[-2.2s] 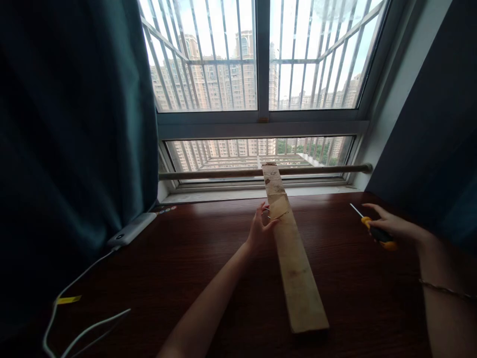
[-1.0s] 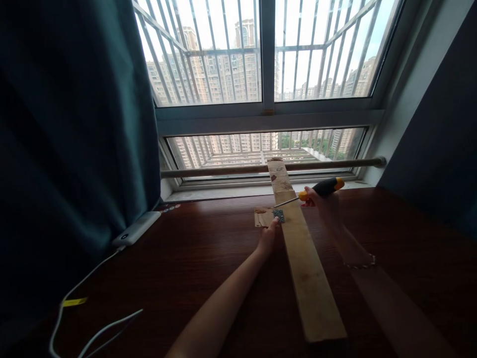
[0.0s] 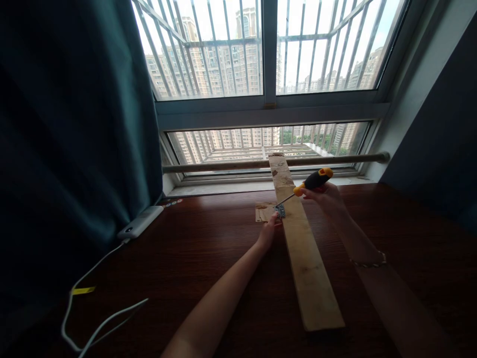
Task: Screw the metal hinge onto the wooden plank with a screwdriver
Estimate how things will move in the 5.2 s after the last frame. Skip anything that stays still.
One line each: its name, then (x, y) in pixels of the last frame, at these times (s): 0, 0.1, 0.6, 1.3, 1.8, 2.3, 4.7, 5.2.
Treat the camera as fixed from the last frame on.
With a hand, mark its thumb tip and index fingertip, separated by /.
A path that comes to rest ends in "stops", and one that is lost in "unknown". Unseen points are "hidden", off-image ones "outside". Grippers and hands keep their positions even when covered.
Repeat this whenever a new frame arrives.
left hand: (277, 213)/(281, 213) (277, 212)/(281, 212) (275, 211)/(280, 211) (275, 211)/(280, 211) (275, 211)/(280, 211) (276, 212)/(280, 213) (275, 213)/(278, 223) unknown
right hand: (300, 190)/(304, 184) (300, 191)/(304, 183) (303, 189)/(308, 179) (301, 192)/(307, 175) (300, 191)/(306, 180) (299, 187)/(305, 189) (302, 201)/(306, 194) (303, 199)/(305, 182)

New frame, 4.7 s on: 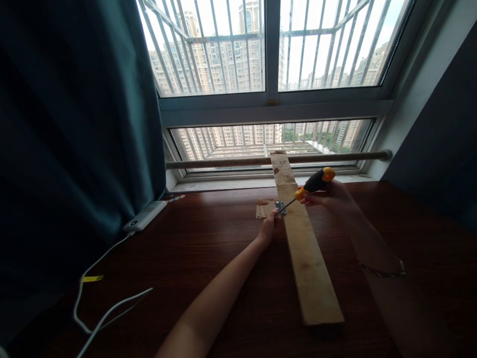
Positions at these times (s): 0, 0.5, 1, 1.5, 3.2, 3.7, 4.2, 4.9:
right hand: (302, 195)/(306, 189) (303, 193)/(305, 178) (300, 190)/(304, 180) (296, 190)/(309, 187) (300, 195)/(303, 180) (300, 195)/(303, 182) (299, 187)/(308, 187) (296, 191)/(306, 191)

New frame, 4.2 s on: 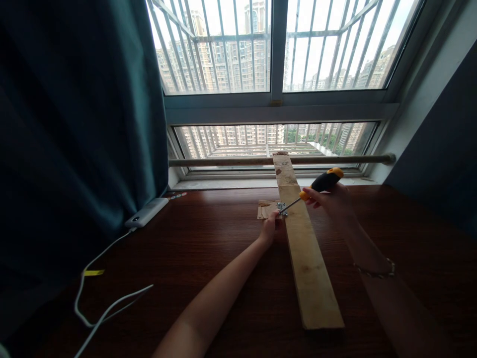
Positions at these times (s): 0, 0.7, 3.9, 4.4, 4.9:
right hand: (302, 188)/(311, 189) (299, 192)/(309, 192) (309, 186)/(321, 174) (309, 190)/(311, 175) (305, 189)/(315, 182)

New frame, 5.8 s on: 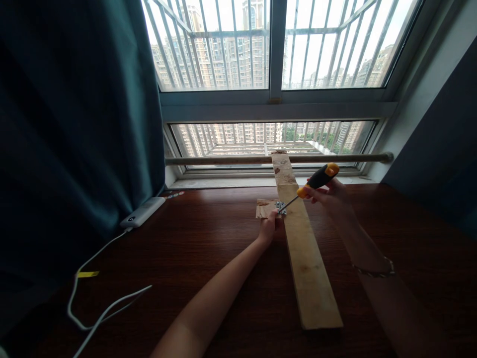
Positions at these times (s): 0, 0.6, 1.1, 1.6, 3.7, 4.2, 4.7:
right hand: (304, 188)/(312, 182) (305, 184)/(311, 177) (305, 183)/(312, 177) (310, 183)/(327, 178) (306, 185)/(316, 178) (304, 190)/(305, 178) (304, 186)/(307, 181)

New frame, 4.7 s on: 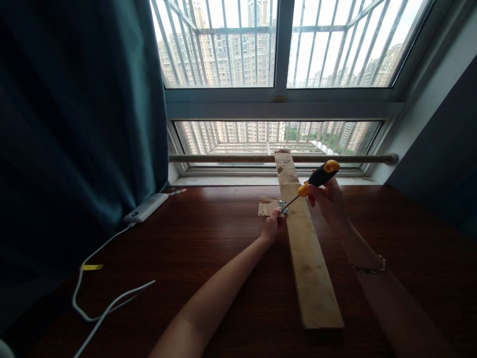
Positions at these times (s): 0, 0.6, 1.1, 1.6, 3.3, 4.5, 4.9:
black and yellow screwdriver: (314, 182) (314, 185) (312, 186) (315, 184) (318, 212) stops
right hand: (308, 186)/(311, 181) (305, 188)/(309, 182) (302, 192)/(309, 184) (305, 189)/(312, 181) (300, 198)/(301, 197) (283, 209)/(284, 210) (281, 212)/(284, 211)

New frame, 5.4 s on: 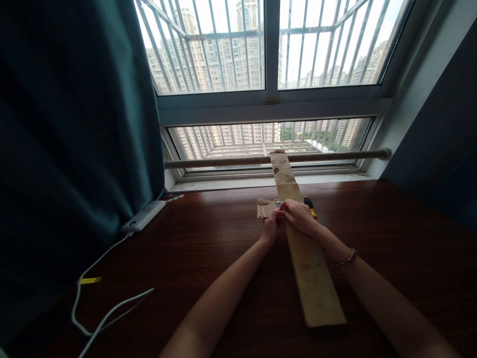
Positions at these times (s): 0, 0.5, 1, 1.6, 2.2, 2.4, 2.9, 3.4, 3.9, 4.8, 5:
right hand: (280, 210)/(281, 210) (280, 209)/(282, 210) (281, 214)/(281, 212) (281, 211)/(281, 211) (279, 212)/(280, 211) (279, 212)/(279, 212) (281, 204)/(283, 204) (282, 202)/(284, 201) (279, 202)/(279, 203) stops

